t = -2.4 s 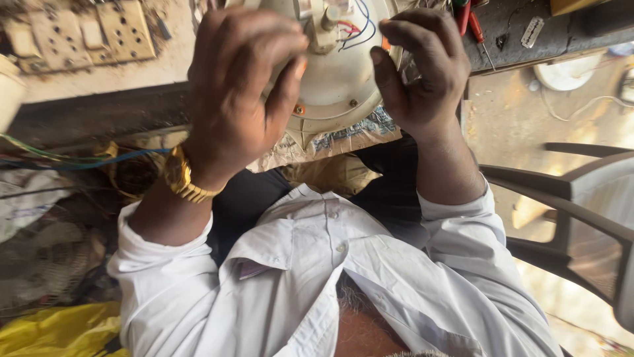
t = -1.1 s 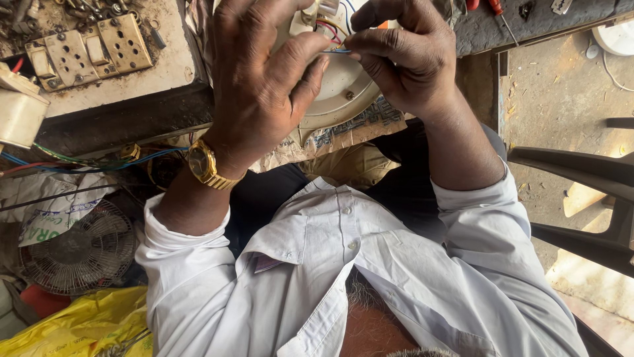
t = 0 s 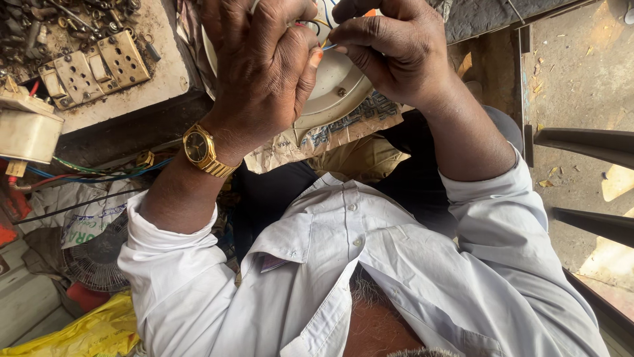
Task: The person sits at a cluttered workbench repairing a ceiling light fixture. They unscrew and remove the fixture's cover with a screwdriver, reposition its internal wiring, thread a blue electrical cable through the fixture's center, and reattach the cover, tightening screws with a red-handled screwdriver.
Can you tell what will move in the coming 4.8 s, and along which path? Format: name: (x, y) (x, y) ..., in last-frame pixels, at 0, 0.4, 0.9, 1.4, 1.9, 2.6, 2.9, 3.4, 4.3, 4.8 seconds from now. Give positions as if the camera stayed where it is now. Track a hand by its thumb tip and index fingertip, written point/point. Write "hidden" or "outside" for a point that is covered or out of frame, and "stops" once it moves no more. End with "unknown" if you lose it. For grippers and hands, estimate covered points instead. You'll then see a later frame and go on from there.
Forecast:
left hand: (310, 54)/(307, 39) (308, 51)/(299, 31) (325, 38)/outside (321, 17)/outside (277, 67)/(267, 50) (302, 70)/(301, 46) (301, 71)/(307, 48) (310, 69)/(296, 45) (320, 69)/(314, 51) (309, 67)/(320, 44)
right hand: (339, 41)/(336, 38) (347, 37)/(346, 34) (344, 47)/(349, 42) (357, 56)/(363, 41) (330, 87)/(315, 77) (327, 67)/(335, 53) (333, 63)/(337, 50) (324, 76)/(329, 62) (330, 76)/(333, 67) (339, 74)/(345, 70)

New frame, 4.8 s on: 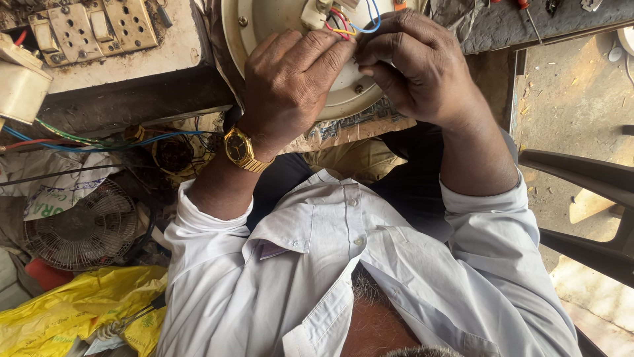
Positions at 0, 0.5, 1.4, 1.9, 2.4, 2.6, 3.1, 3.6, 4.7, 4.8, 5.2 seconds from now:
white capacitor with blue leads: (348, 3) (348, 3) (404, 47) hidden hidden hidden hidden hidden hidden hidden hidden
green-handled screwdriver: hidden hidden hidden hidden hidden hidden hidden (477, 45) (359, 85) stops
cream plastic capacitor holder: (315, 15) (315, 15) outside outside (304, 13) (304, 15) (314, 14) (318, 8) (299, 21) stops
left hand: (332, 57)/(348, 34) (326, 69)/(329, 46) (320, 12)/outside (326, 10)/outside (307, 34)/outside (290, 26)/outside (313, 35)/outside (311, 29)/outside (315, 21)/outside (315, 21)/outside (317, 22)/outside
right hand: (362, 68)/(370, 64) (395, 11)/outside (407, 73)/(419, 34) outside outside (606, 5)/outside unknown

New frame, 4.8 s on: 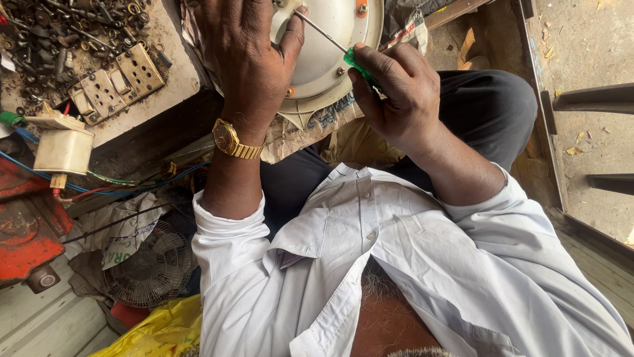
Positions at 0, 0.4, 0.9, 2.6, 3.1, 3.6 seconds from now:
round cream fixture housing with wires: (302, 32) (301, 31) (302, 33) (297, 48) (299, 42) hidden
cream plastic capacitor holder: (283, 20) (283, 19) (284, 21) hidden (267, 31) hidden
left hand: (298, 15)/outside (299, 14)/outside (297, 16)/outside (286, 20)/(275, 31) (287, 20)/(268, 14) unknown
right hand: (354, 71)/(357, 48) (351, 66)/(365, 45) (342, 65)/(354, 43) (342, 66)/(335, 37) (359, 54)/(372, 41) (356, 69)/(364, 54)

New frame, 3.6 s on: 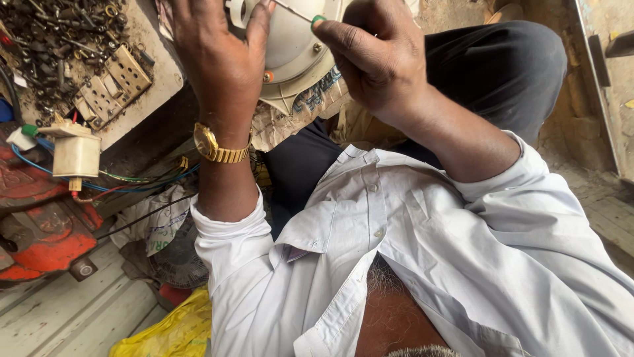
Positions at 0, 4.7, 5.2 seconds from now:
green-handled screwdriver: (318, 22) (346, 13) (378, 3)
right hand: (328, 39)/(329, 21) (365, 28)/(385, 7) (365, 24)/outside

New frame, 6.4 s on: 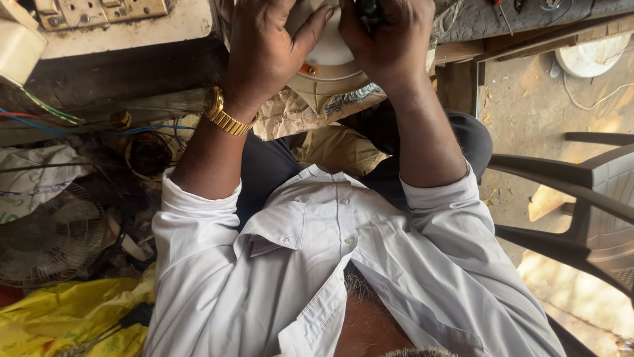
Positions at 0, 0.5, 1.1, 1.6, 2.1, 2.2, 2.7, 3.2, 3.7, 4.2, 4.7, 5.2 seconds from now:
round cream fixture housing with wires: (323, 19) (321, 21) (333, 1) outside outside outside outside outside outside outside stops
green-handled screwdriver: (368, 10) (382, 25) (422, 91) (514, 32) outside outside (533, 70) outside hidden hidden hidden hidden
right hand: (345, 3)/(351, 0) (355, 7)/outside (381, 89)/(407, 62) unknown

